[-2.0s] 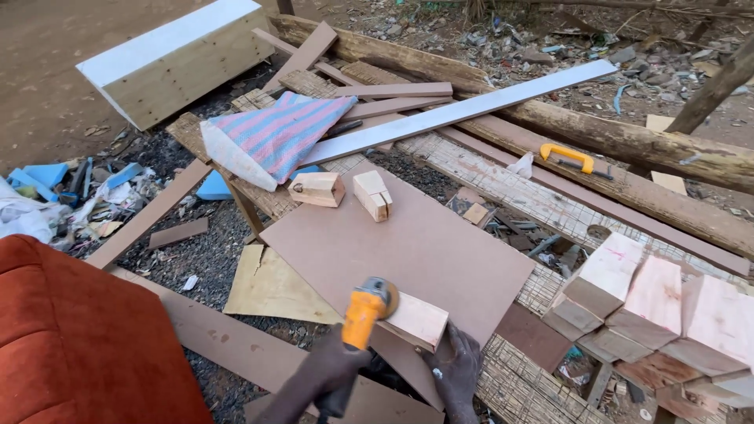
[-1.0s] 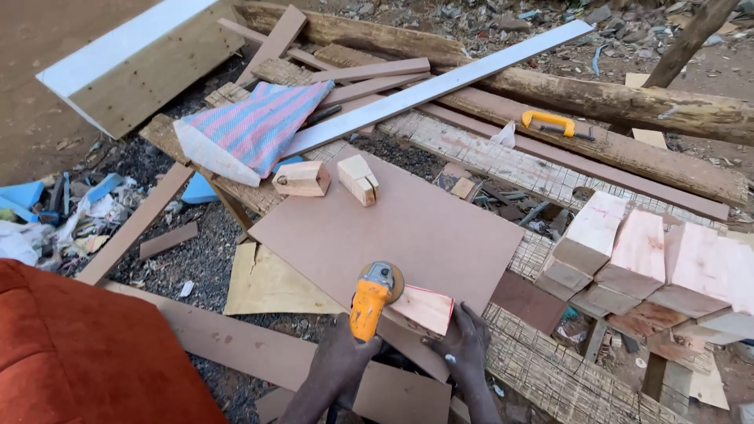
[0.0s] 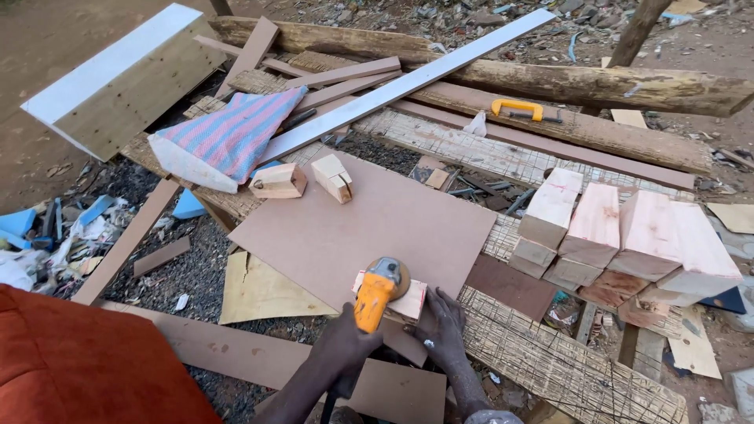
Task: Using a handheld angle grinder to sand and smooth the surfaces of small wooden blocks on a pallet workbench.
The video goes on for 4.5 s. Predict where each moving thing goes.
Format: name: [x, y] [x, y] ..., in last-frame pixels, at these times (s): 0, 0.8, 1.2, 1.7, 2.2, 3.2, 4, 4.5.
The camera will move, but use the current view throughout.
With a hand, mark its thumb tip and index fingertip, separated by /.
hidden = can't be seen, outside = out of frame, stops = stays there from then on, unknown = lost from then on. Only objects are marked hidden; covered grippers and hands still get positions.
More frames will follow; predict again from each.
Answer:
orange angle grinder: [375, 294] [372, 307] [364, 286] [360, 293] [352, 293] [381, 323] [346, 304] [383, 293]
tapered wooden block with reddish marks: [401, 298] [404, 298] [404, 299] [404, 300] [402, 298] [385, 289] [400, 298] [397, 298]
left hand: [381, 335]/[358, 322] [377, 351]/[355, 337] [375, 325]/[348, 311] [374, 333]/[346, 320] [365, 334]/[339, 321] [387, 369]/[363, 350] [361, 345]/[335, 336] [392, 333]/[364, 315]

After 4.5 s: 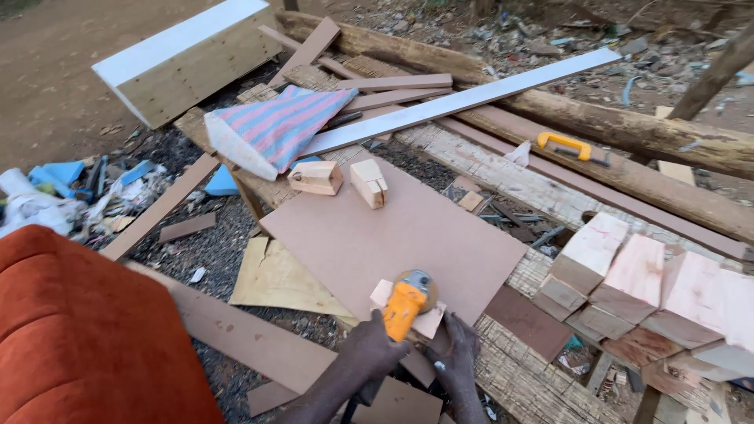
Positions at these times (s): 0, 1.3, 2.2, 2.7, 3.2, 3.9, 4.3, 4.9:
orange angle grinder: [405, 304] [359, 296] [403, 312] [360, 310] [321, 307] [423, 318] [393, 310] [336, 306]
left hand: [409, 345]/[382, 321] [367, 334]/[351, 329] [405, 359]/[387, 337] [363, 353]/[357, 348] [335, 339]/[318, 338] [419, 364]/[398, 342] [395, 353]/[374, 337] [347, 341]/[325, 334]
right hand: [421, 342]/[446, 309] [418, 352]/[453, 307] [425, 347]/[451, 311] [417, 346]/[452, 309] [417, 341]/[445, 310] [433, 335]/[440, 330] [427, 332]/[446, 312] [428, 333]/[446, 309]

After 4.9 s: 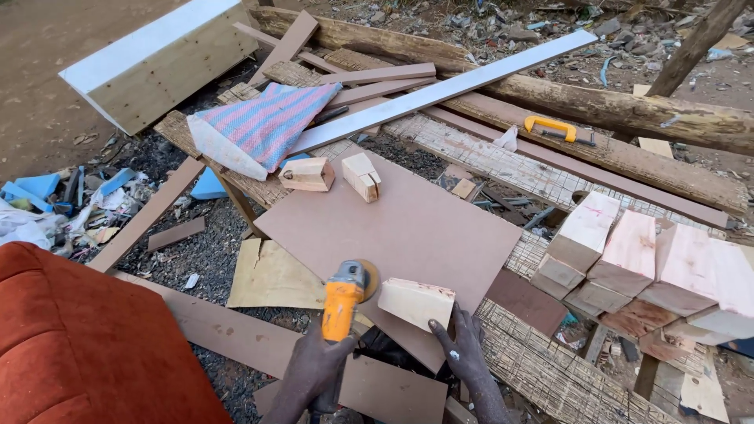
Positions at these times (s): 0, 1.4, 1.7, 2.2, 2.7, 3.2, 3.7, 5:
orange angle grinder: [341, 303] [339, 305] [392, 301] [430, 300] [346, 285] [434, 304] [336, 276] [436, 296]
tapered wooden block with reddish marks: [417, 304] [426, 296] [437, 304] [417, 293] [427, 297] [417, 294] [429, 296] [413, 288]
left hand: [354, 336]/[331, 331] [353, 340]/[339, 336] [395, 345]/[377, 330] [430, 341]/[408, 326] [357, 315]/[337, 314] [431, 348]/[411, 330] [348, 305]/[331, 309] [432, 336]/[417, 317]
right hand: [433, 322]/[448, 298] [428, 330]/[458, 296] [446, 321]/[466, 295] [447, 315]/[463, 294] [447, 315]/[468, 293] [447, 321]/[452, 314] [448, 313]/[468, 296] [441, 315]/[449, 310]

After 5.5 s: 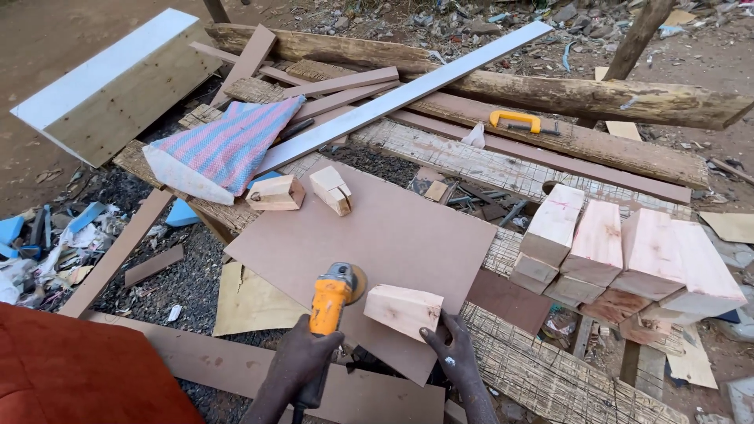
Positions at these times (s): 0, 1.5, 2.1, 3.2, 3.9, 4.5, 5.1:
orange angle grinder: [329, 302] [288, 318] [384, 303] [384, 302] [276, 309] [314, 302] [341, 288]
left hand: [342, 334]/[322, 333] [313, 351]/[298, 349] [392, 348]/[373, 334] [397, 350]/[378, 334] [298, 340]/[287, 342] [336, 345]/[324, 343] [363, 331]/[343, 322]
right hand: [423, 329]/[435, 308] [420, 346]/[460, 282] [429, 322]/[446, 301] [429, 327]/[445, 302] [428, 320]/[445, 298] [433, 321]/[455, 279] [353, 303]/[333, 301]

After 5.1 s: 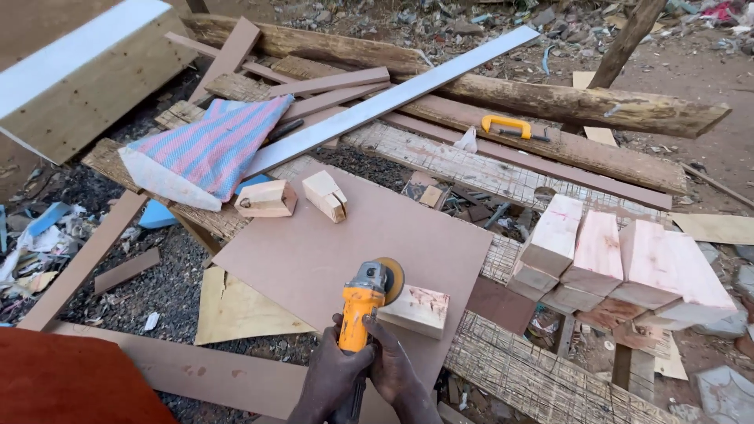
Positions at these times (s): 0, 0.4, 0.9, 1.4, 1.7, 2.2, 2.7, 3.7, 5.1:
orange angle grinder: [359, 309] [332, 299] [332, 273] [338, 269] [334, 270] [334, 274] [336, 275] [338, 259] [338, 259]
tapered wooden block with reddish marks: [416, 311] [416, 311] [416, 311] [416, 311] [416, 311] [415, 308] [416, 309] [619, 304] [731, 256]
left hand: [373, 347]/[349, 336] [344, 333]/[329, 319] [339, 310]/[325, 310] [323, 295]/[321, 312] [336, 326]/[318, 319] [337, 328]/[318, 317] [344, 331]/[315, 312] [613, 308]/[599, 302] [437, 282]/[422, 256]
right hand: [363, 318]/[340, 315] [330, 307]/[310, 312] [313, 283]/[343, 286] [316, 285]/[335, 287] [310, 285]/[339, 288] [353, 314]/[359, 275] [406, 329]/[431, 301] [572, 338]/[676, 326] [474, 286]/[477, 273]

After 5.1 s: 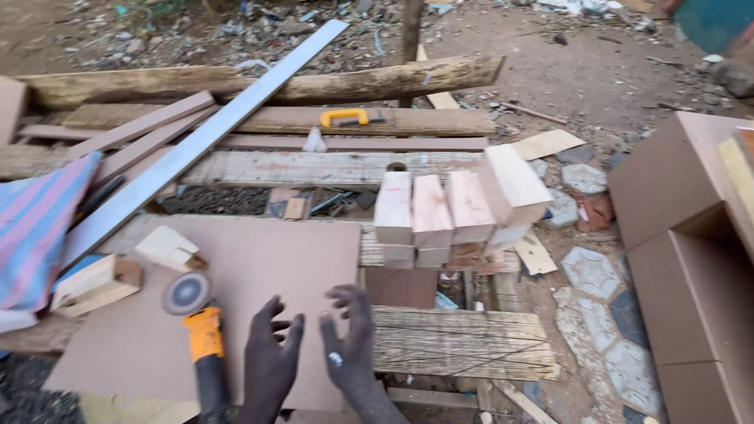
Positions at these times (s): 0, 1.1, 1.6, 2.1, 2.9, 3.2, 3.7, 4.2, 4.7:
orange angle grinder: [204, 330] [204, 330] [204, 330] [214, 342] [252, 359] [258, 360] [277, 370] [293, 346] [255, 359]
tapered wooden block with a dark knot: [97, 286] [76, 311] [190, 396] [308, 330] [310, 339] stops
left hand: [299, 319]/[279, 297] [94, 312]/[54, 310] [223, 367]/[232, 359] [236, 374]/[205, 378] outside outside/[255, 391] outside/[240, 390] outside/[276, 415] [255, 409]/[240, 401]
right hand: [324, 313]/[325, 298] [108, 403]/[110, 355] [221, 393]/[209, 342] [321, 359]/[339, 313] [229, 377]/[227, 364] [221, 383]/[239, 370] [241, 380]/[251, 378] [269, 366]/[306, 349] [228, 389]/[267, 370]

